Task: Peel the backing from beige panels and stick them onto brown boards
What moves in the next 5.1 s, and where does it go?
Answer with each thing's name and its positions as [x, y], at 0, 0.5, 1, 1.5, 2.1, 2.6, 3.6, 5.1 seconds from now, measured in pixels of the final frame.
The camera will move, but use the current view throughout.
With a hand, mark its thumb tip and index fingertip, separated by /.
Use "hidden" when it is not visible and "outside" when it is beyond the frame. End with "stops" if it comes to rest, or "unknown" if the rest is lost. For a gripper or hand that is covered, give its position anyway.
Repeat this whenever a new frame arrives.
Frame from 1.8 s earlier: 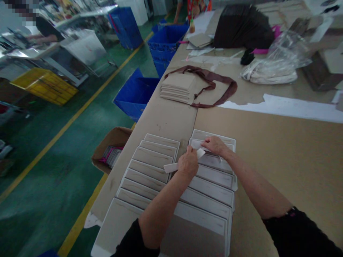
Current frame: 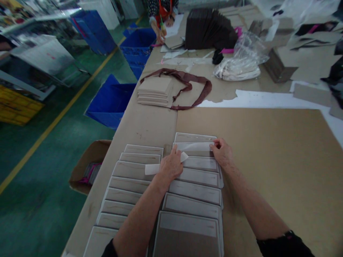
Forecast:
bunch of white strips: [159, 168] [160, 168] [161, 168] [160, 165] [186, 188] [187, 179] [189, 177] [185, 168]
left hand: [180, 163]/[180, 155] [181, 164]/[180, 156] [180, 164]/[180, 155] [178, 162]/[179, 154] [205, 170]/[203, 170] [199, 164]/[196, 162] [201, 166]/[195, 163] [200, 166]/[196, 159]
right hand: [211, 145]/[213, 142] [212, 145]/[213, 143] [213, 146]/[213, 141] [219, 147]/[219, 146] [190, 160]/[195, 165] [193, 159]/[197, 163] [197, 159]/[200, 162] [197, 158]/[195, 159]

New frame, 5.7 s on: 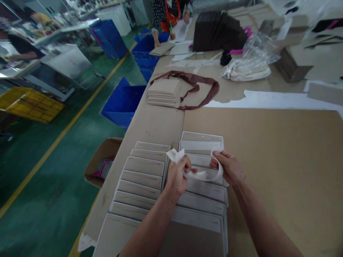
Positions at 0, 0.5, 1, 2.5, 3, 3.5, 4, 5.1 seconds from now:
bunch of white strips: [180, 161] [186, 170] [177, 159] [175, 155] stops
white strip: [214, 174] [207, 164] [200, 139] [197, 138] [196, 136] [196, 138] [197, 138] [202, 137]
left hand: [191, 155]/[189, 163] [196, 154]/[191, 157] [190, 151]/[192, 150] [187, 146]/[190, 143] stops
right hand: [213, 152]/[213, 154] [205, 160]/[208, 163] [201, 136]/[202, 139] [194, 133]/[195, 135] [191, 131]/[191, 133] [195, 133]/[195, 135] [196, 133]/[195, 135] [222, 137]/[222, 137]

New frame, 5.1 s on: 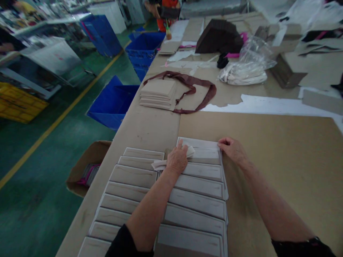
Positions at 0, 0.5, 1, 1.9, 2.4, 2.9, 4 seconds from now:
bunch of white strips: [168, 161] [167, 161] [167, 161] [166, 160] [157, 193] [158, 207] outside
left hand: [183, 154]/[187, 150] [183, 154]/[186, 150] [183, 154]/[186, 151] [182, 154]/[185, 149] [175, 178]/[178, 174] [171, 195]/[176, 189] outside
right hand: [220, 145]/[220, 144] [219, 145]/[219, 142] [221, 145]/[219, 141] [234, 171]/[233, 168] [228, 180]/[226, 176] [225, 183]/[226, 180] [244, 241]/[240, 234]

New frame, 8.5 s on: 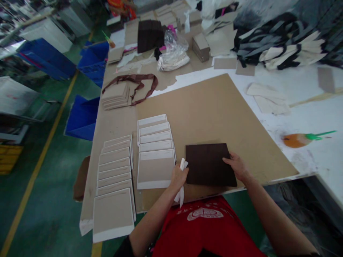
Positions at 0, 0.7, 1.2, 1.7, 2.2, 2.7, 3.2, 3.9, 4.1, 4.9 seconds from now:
bunch of white strips: [182, 178] [144, 176] [142, 178] [143, 178] [144, 179] [165, 176] [141, 169] [144, 180] [141, 179] [169, 180]
beige panel with brown back: [156, 169] [156, 171] [152, 173] [148, 173] [162, 170] [205, 167] [179, 173] stops
beige panel with brown back: [155, 146] [155, 146] [155, 146] [155, 146] [155, 146] [155, 146] [155, 146] [145, 162] [138, 157] [210, 162]
left hand: [187, 168]/[187, 168] [143, 179]/[142, 172] [141, 181]/[143, 175] [143, 181]/[141, 175] [146, 178]/[144, 171] [168, 179]/[167, 178] [142, 171]/[144, 168] [154, 182]/[144, 165] [147, 180]/[136, 166] [180, 169]/[178, 165]
right hand: [221, 158]/[220, 153] [174, 178]/[174, 169] [171, 174]/[174, 168] [169, 174]/[173, 167] [187, 168]/[188, 163] [226, 165]/[225, 160] [181, 164]/[180, 159] [157, 163]/[162, 165] [145, 165]/[151, 168] [225, 158]/[226, 154]

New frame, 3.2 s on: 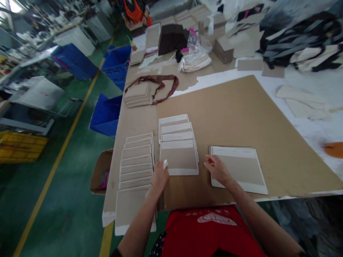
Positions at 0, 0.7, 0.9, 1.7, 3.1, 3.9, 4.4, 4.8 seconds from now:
bunch of white strips: [165, 166] [172, 176] [170, 175] [197, 179] [160, 166] [209, 172] [175, 160] [163, 157]
beige panel with brown back: [179, 157] [172, 158] [169, 152] [240, 164] [235, 169] hidden hidden hidden
beige panel with brown back: [177, 136] [177, 136] [177, 136] [177, 136] [177, 148] [239, 167] [236, 171] [236, 171]
beige panel with brown back: [176, 129] [176, 129] [176, 129] [176, 129] [176, 129] [176, 129] [176, 129] [177, 139]
left hand: [165, 167]/[166, 164] [182, 180]/[172, 162] [175, 177]/[166, 162] [210, 169]/[205, 165] [162, 158]/[162, 156] [213, 172]/[211, 170] [180, 157]/[179, 153] [166, 156]/[164, 149]
right hand: [207, 164]/[206, 159] [186, 160]/[190, 163] [181, 161]/[185, 165] [260, 161]/[258, 158] [190, 153]/[191, 154] [259, 177]/[260, 172] [223, 159]/[223, 154] [191, 141]/[193, 139]

